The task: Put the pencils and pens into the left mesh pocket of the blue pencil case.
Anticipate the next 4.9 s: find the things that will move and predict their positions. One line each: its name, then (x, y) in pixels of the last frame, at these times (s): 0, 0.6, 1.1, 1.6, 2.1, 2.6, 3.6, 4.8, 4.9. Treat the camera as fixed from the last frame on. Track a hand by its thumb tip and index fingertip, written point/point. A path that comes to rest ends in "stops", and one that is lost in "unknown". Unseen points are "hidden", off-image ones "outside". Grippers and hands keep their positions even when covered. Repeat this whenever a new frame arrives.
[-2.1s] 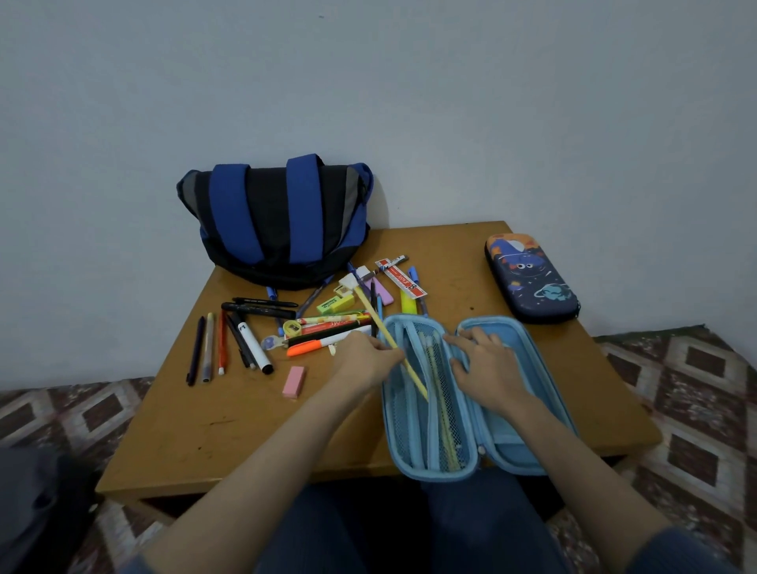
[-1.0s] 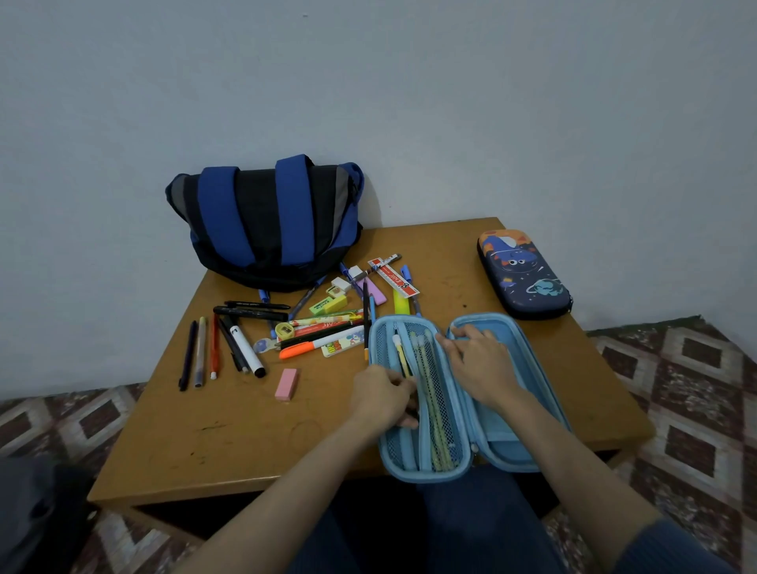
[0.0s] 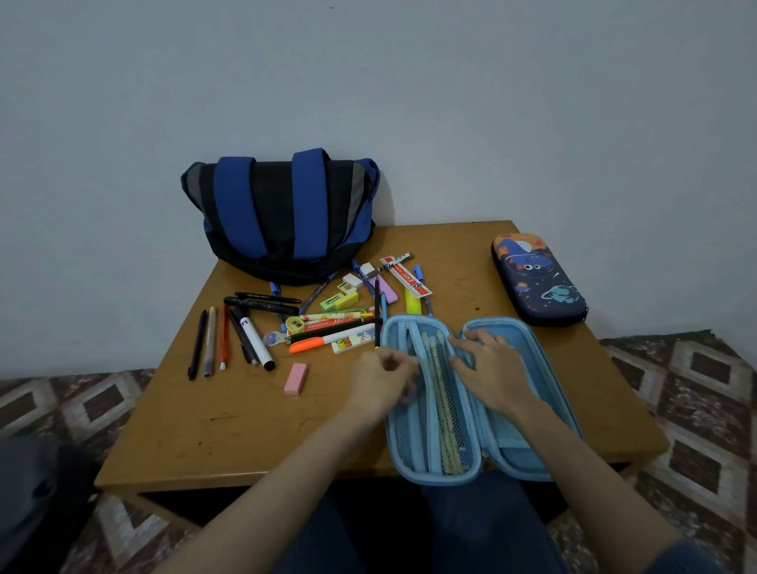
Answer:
black pencil: (377, 316) (377, 316) (377, 316) (377, 316) (377, 316) (373, 303) (354, 304) (439, 406) (440, 408)
left hand: (413, 358)/(416, 367) (306, 337)/(323, 349) (298, 349)/(305, 344) (283, 344)/(282, 340) (371, 302)/(365, 304) (383, 311)/(363, 312) (358, 302)/(355, 303) (433, 396)/(426, 396) (432, 396)/(427, 397)
right hand: (451, 351)/(448, 330) (450, 346)/(448, 334) (450, 347)/(449, 335) (444, 340)/(448, 328) (444, 333)/(450, 319) (445, 336)/(451, 318) (442, 329)/(450, 323) stops

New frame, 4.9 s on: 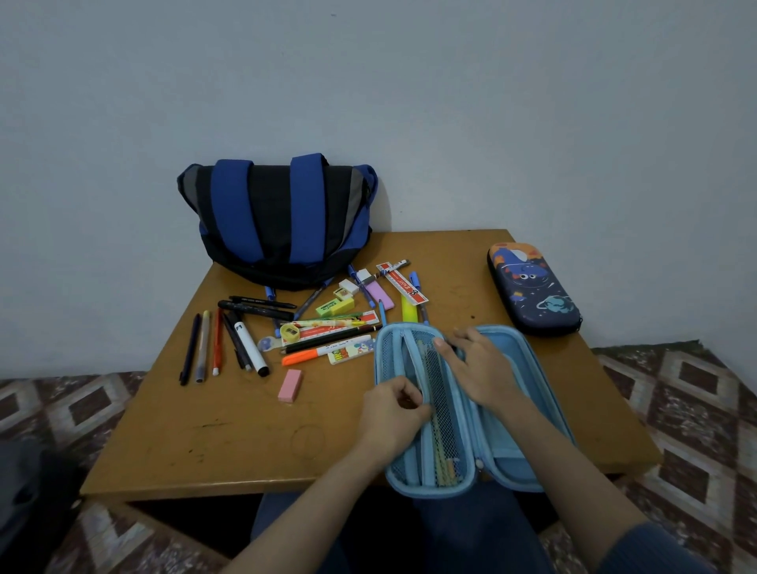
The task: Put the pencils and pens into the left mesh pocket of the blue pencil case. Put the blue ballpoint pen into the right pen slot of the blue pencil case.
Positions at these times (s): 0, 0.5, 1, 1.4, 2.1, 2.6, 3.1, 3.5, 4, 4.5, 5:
blue ballpoint pen: (273, 311) (273, 311) (273, 311) (273, 311) (273, 311) (273, 311) (273, 311) (273, 311) (273, 311) (274, 311) (265, 298)
left hand: (427, 405)/(423, 406) (424, 394)/(415, 377) (386, 363)/(386, 351) (254, 363)/(243, 344) (254, 373)/(228, 346) (257, 372)/(232, 346) (242, 373)/(218, 347) (182, 375)/(149, 359) (190, 371)/(164, 354) stops
right hand: (436, 338)/(447, 334) (430, 357)/(446, 330) (423, 361)/(446, 329) (413, 332)/(425, 317) (317, 339)/(310, 326) (318, 348)/(308, 335) (287, 340)/(282, 327) (266, 316)/(263, 319) (276, 296)/(281, 295) (262, 296)/(281, 294) (265, 300)/(273, 299)

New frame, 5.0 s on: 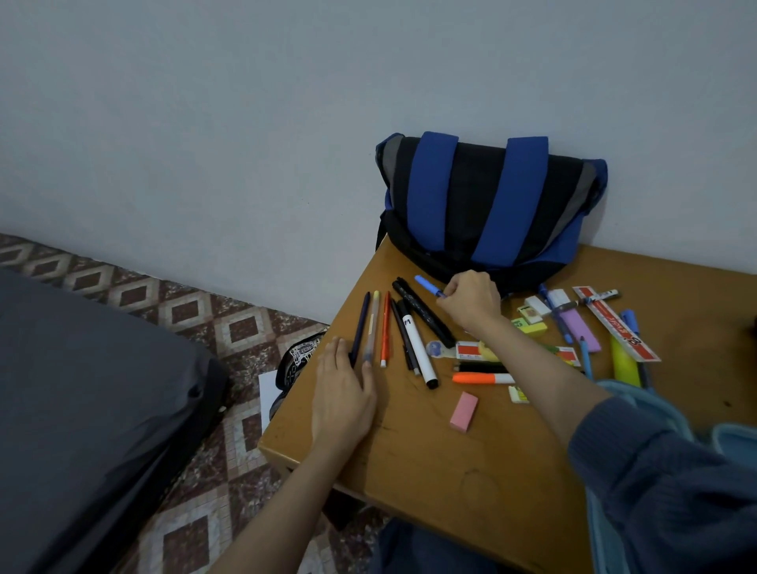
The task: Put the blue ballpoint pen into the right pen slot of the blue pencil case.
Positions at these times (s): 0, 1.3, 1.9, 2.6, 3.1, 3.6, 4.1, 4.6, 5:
blue ballpoint pen: (442, 296) outside outside outside outside stops
blue ballpoint pen: (639, 349) (639, 349) (639, 349) (639, 349) (639, 349) (655, 353) (730, 351) outside outside
left hand: (366, 355)/(341, 330) (722, 532)/(708, 461) (720, 531)/(715, 462) (730, 534)/(717, 462) (666, 465)/(635, 391) (701, 485)/(640, 391) (667, 467)/(636, 396) (748, 551)/(720, 462) (745, 553)/(719, 464)
right hand: (440, 297)/(447, 297) outside (745, 418)/(731, 402) (722, 444)/(717, 439) (684, 375)/(687, 389) (658, 367)/(678, 381) (728, 374)/(730, 381) (756, 415)/outside (747, 470)/outside

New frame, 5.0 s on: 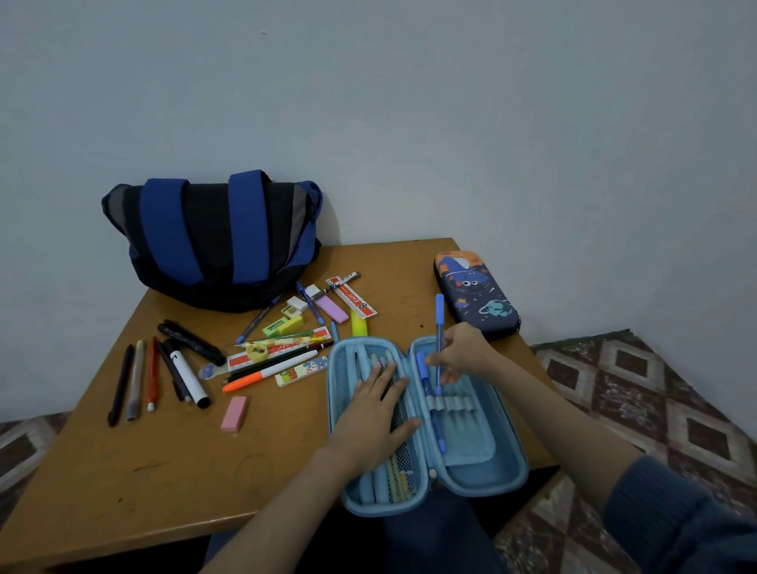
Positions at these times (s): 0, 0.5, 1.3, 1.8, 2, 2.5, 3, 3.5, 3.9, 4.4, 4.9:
blue ballpoint pen: (439, 343) (432, 370) (432, 391) (437, 403) (434, 415) stops
blue ballpoint pen: (310, 304) (310, 304) (310, 304) (310, 304) (310, 304) (310, 304) (307, 301) (310, 309) (325, 308) (358, 275) (443, 323)
left hand: (421, 413)/(407, 365) (420, 413)/(407, 365) (422, 416)/(407, 365) (423, 419)/(408, 366) (420, 408)/(404, 362) (293, 374)/(268, 341) (284, 378)/(270, 346) (284, 377)/(270, 348) (287, 376)/(280, 348) (324, 358)/(318, 333) (410, 404)/(394, 362)
right hand: (426, 362)/(441, 355) (415, 364)/(447, 377) (412, 344)/(428, 336) (435, 344)/(434, 355) (433, 341)/(436, 354) (334, 313)/(335, 320) (309, 304)/(319, 303) (319, 319)/(321, 317) (349, 324)/(350, 323) (362, 314)/(360, 295) (442, 326)/(442, 305)

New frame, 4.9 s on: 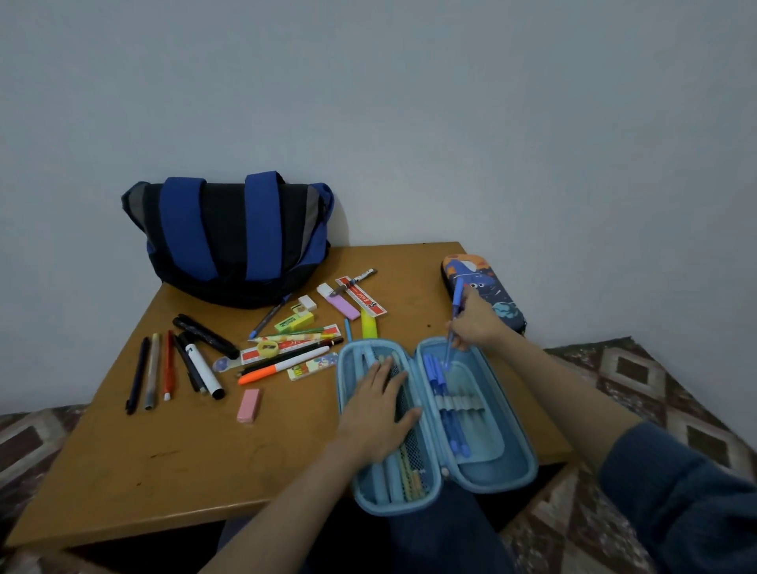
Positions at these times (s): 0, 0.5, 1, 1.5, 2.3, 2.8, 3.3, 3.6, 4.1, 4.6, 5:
blue ballpoint pen: (453, 322) (452, 352) (454, 383) (459, 402) stops
blue ballpoint pen: (271, 316) (271, 316) (271, 316) (271, 316) (271, 316) (271, 316) (271, 316) (267, 320) (278, 318) (304, 321) (361, 321)
left hand: (420, 400)/(403, 360) (418, 403)/(403, 360) (418, 403)/(404, 360) (418, 404)/(405, 361) (419, 395)/(402, 352) (247, 376)/(219, 345) (245, 378)/(213, 345) (243, 381)/(215, 347) (243, 382)/(216, 347) (250, 382)/(221, 349) (315, 372)/(295, 335)
right hand: (450, 326)/(450, 306) (449, 350)/(443, 310) (449, 357)/(440, 339) (447, 360)/(446, 356) (449, 350)/(447, 356) (343, 317)/(338, 322) (286, 307)/(293, 312) (265, 305)/(279, 308) (270, 310)/(281, 313) (308, 334)/(301, 322) (351, 309)/(349, 325)

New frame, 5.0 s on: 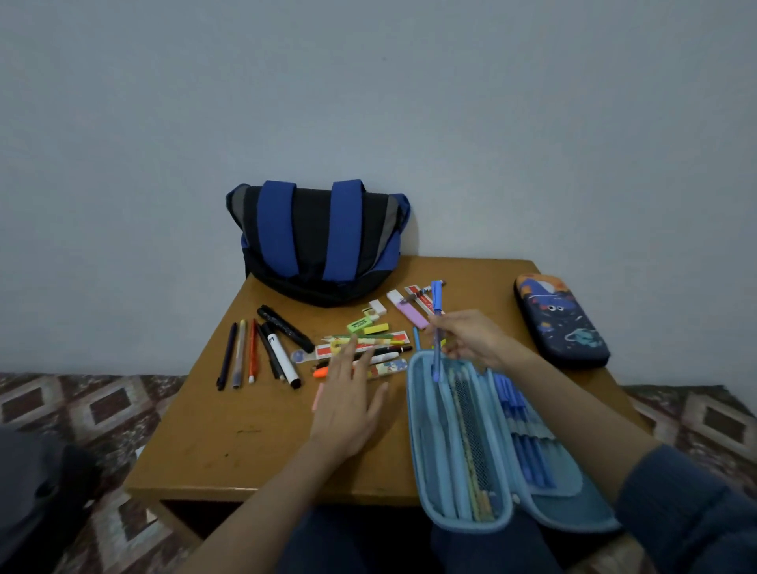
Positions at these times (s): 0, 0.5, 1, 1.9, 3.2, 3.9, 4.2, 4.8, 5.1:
blue ballpoint pen: (436, 331) (511, 345) (535, 369) (540, 430) hidden hidden (541, 431) stops
grey and white pen: (422, 292) (422, 292) (422, 292) (422, 292) (417, 293) (428, 285) (434, 286) (516, 302) (538, 336)
left hand: (389, 375)/(371, 337) (493, 417)/(481, 371) (500, 437)/(488, 384) (500, 436)/(488, 384) (394, 368)/(378, 331) (394, 369)/(377, 331) (395, 368)/(379, 334) (405, 358)/(396, 331) (517, 422)/(503, 374)
right hand: (427, 318)/(425, 334) (506, 341)/(510, 301) (531, 349)/(531, 325) (525, 395)/(521, 383) (431, 276)/(432, 281) (436, 272)/(428, 273) (434, 286)/(443, 253) (505, 291)/(517, 293) (528, 328)/(539, 285)

